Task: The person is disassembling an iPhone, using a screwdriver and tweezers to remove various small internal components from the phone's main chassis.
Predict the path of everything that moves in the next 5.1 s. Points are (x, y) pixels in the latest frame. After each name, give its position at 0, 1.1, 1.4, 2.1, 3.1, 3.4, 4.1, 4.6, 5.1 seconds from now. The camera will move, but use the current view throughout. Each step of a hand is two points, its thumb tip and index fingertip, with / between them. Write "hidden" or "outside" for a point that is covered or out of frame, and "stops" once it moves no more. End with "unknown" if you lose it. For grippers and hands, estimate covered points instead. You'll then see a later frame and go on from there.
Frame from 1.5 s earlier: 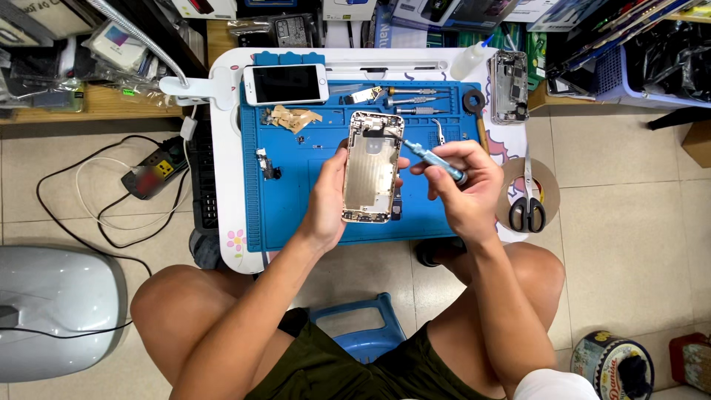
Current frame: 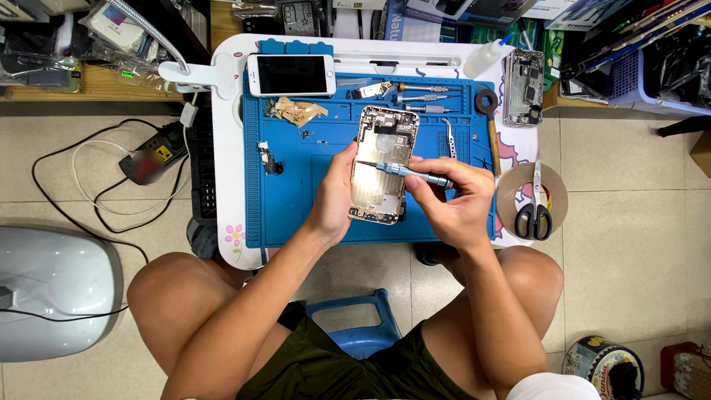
gold iPhone chassis: (383, 166) (382, 167) (383, 165) (382, 174) (379, 170) (380, 169) (378, 168) (363, 157) (345, 149)
light blue precision screwdriver: (404, 172) (403, 174) (404, 173) (403, 183) (397, 180) (400, 180) (401, 177) (435, 164) (423, 172)
left hand: (360, 144)/(376, 130) (357, 144)/(396, 141) (353, 144)/(358, 132) (356, 162)/(393, 146) (344, 162)/(353, 144) (346, 159)/(355, 141) (358, 154)/(367, 124) (329, 146)/(368, 122) (310, 137)/(349, 109)
right hand: (405, 172)/(408, 169) (404, 175)/(408, 171) (414, 168)/(414, 166) (426, 170)/(422, 203) (416, 174)/(410, 195) (416, 176)/(415, 186) (405, 180)/(415, 177) (434, 165)/(445, 163) (421, 174)/(431, 166)

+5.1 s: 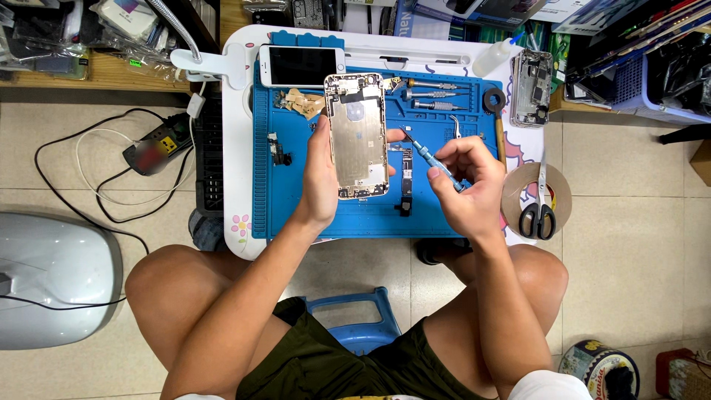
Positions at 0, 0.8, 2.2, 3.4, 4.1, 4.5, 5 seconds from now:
gold iPhone chassis: (358, 137) (343, 127) (323, 114) (305, 114) (304, 117) stops
light blue precision screwdriver: (433, 162) (438, 145) hidden hidden hidden hidden hidden
left hand: (325, 122)/(363, 98) (306, 112)/(349, 81) (276, 107)/(315, 60) (255, 108)/(321, 82) (259, 110)/(312, 83) (253, 112)/(308, 85) (255, 114)/(318, 89)
right hand: (432, 164)/(442, 157) (436, 150)/(427, 134) (394, 102)/(390, 102) (384, 99)/(392, 103) (395, 115)/(396, 111) (392, 118)/(401, 122) (376, 117)/(387, 127)

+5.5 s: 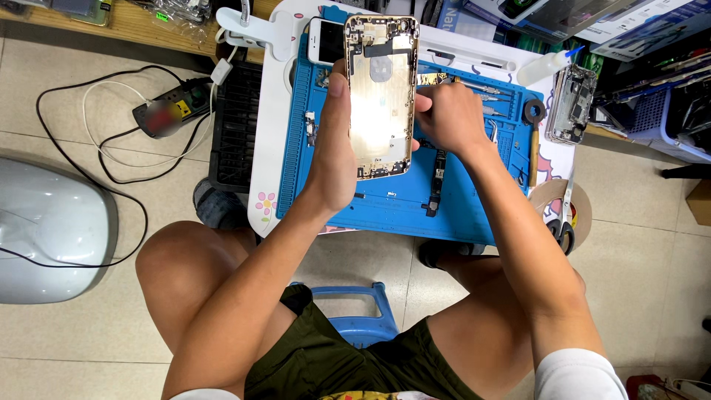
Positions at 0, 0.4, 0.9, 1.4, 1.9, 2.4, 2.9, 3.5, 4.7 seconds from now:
gold iPhone chassis: (381, 97) (383, 98) (384, 99) (401, 108) (438, 152) (435, 183) (424, 194) (421, 207) (433, 190)
light blue precision screwdriver: hidden hidden hidden hidden (524, 179) hidden hidden hidden (489, 180)
left hand: (342, 81)/(390, 61) (345, 81)/(395, 67) (346, 83)/(401, 63) (369, 84)/(417, 76) (412, 123)/(455, 126) (429, 159)/(450, 157) (426, 165)/(443, 168) (429, 177)/(439, 190) (443, 155)/(463, 183)
right hand: (424, 104)/(437, 119) (421, 109)/(428, 120) (430, 100)/(420, 97) (500, 107)/(500, 98) (493, 153)/(489, 146) (452, 170)/(449, 179) (448, 180)/(447, 188) (449, 183)/(448, 192) (466, 169)/(468, 175)

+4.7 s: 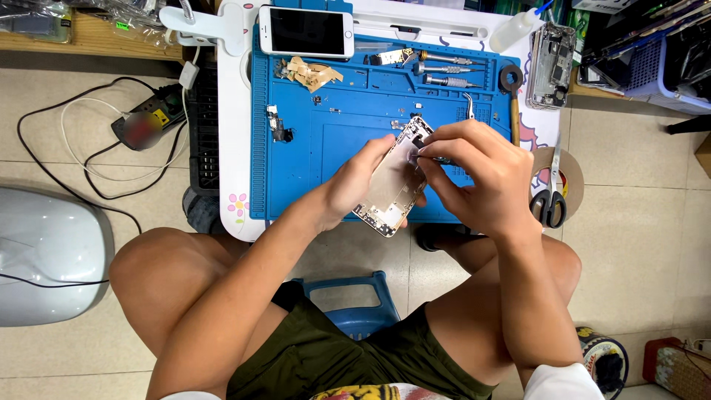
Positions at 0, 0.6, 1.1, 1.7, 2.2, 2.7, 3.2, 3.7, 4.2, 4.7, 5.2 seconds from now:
gold iPhone chassis: (396, 177) (408, 190) (410, 221) (414, 220) (412, 193) (407, 154) (401, 132) (396, 129) (404, 126) (415, 134) (416, 136)
light blue precision screwdriver: (447, 161) (465, 145) hidden hidden hidden hidden (464, 129) (462, 117) (462, 115) (488, 111) (490, 114)
left hand: (399, 139)/(429, 166) (408, 160)/(424, 163) (419, 199)/(421, 203) (428, 198)/(424, 205) (401, 159)/(424, 172) (379, 122)/(417, 118) (388, 114)/(404, 91) (392, 133)/(383, 71) (418, 159)/(395, 83) (424, 182)/(399, 91) (423, 184)/(396, 96)
right hand: (422, 151)/(423, 158) (429, 125)/(420, 126) (377, 74)/(370, 71) (353, 73)/(368, 65) (460, 75)/(460, 68) (491, 103)/(477, 94) (427, 124)/(432, 116) (447, 115)/(433, 108) (442, 110)/(434, 108) (466, 110)/(459, 106) (470, 110)/(463, 106)

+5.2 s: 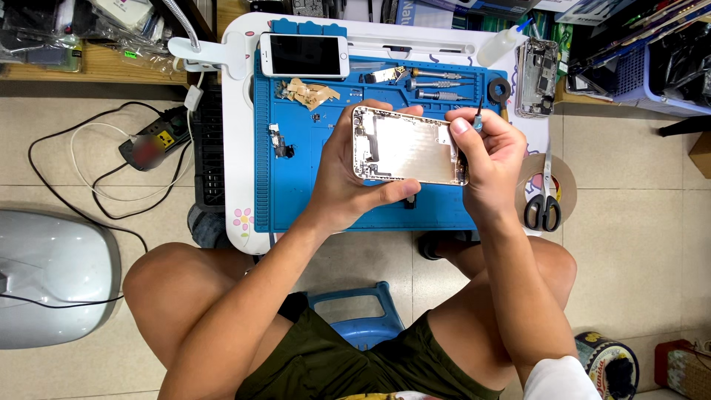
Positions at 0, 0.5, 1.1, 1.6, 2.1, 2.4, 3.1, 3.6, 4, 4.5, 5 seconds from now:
gold iPhone chassis: (410, 146) (413, 146) (420, 145) (416, 148) (415, 145) (421, 144) (424, 143) (420, 150) (421, 192) (391, 149) (392, 151)
light blue precision screwdriver: (478, 123) (482, 122) (485, 120) (485, 124) (480, 124) (486, 121) (487, 119) (484, 122) (469, 137) (475, 108) (428, 151)
left hand: (417, 189)/(390, 110) (424, 192)/(397, 109) (423, 190)/(401, 107) (427, 192)/(399, 108) (422, 185)/(394, 106) (418, 194)/(399, 104) (410, 175)/(402, 107) (407, 200)/(402, 113) (409, 182)/(420, 158) (377, 136)/(381, 138) (384, 136)/(378, 104)
right hand: (459, 121)/(453, 117) (461, 121)/(454, 118) (466, 119)/(458, 118) (463, 123)/(456, 121) (458, 123)/(452, 120) (463, 122)/(456, 119) (464, 122)/(457, 117) (460, 124)/(453, 121) (441, 146)/(440, 129) (476, 118)/(478, 98) (425, 151)/(431, 143)

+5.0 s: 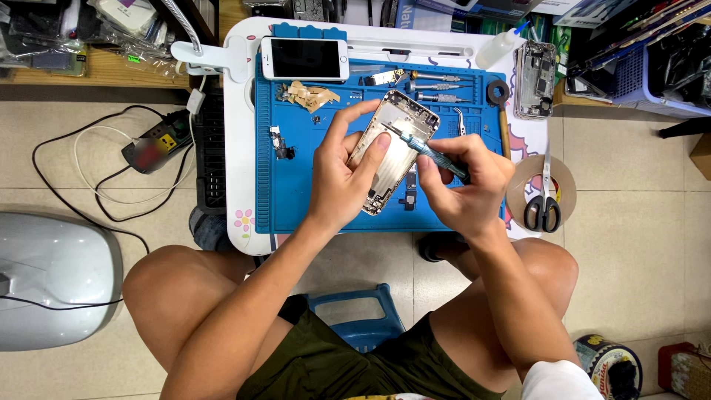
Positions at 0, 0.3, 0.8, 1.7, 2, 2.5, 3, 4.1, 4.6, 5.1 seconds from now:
gold iPhone chassis: (392, 152) (390, 153) (393, 157) (388, 155) (389, 156) (392, 155) (387, 154) (387, 154) (386, 153) (372, 140)
light blue precision screwdriver: (428, 152) (421, 158) (420, 160) (411, 156) (408, 160) (415, 157) (410, 155) (412, 158) (411, 158) (449, 122)
left hand: (384, 138)/(378, 106) (391, 144)/(377, 110) (395, 147)/(385, 114) (391, 147)/(378, 116) (390, 151)/(376, 118) (393, 151)/(382, 115) (396, 149)/(378, 110) (367, 139)/(375, 112) (366, 139)/(375, 111) (347, 124)/(355, 97)
right hand: (424, 153)/(431, 145) (415, 158)/(419, 151) (412, 159)/(419, 153) (437, 146)/(422, 183) (424, 155)/(423, 204) (433, 158)/(420, 174) (424, 154)/(416, 177) (412, 161)/(415, 166) (404, 164)/(412, 165) (453, 132)/(448, 126)

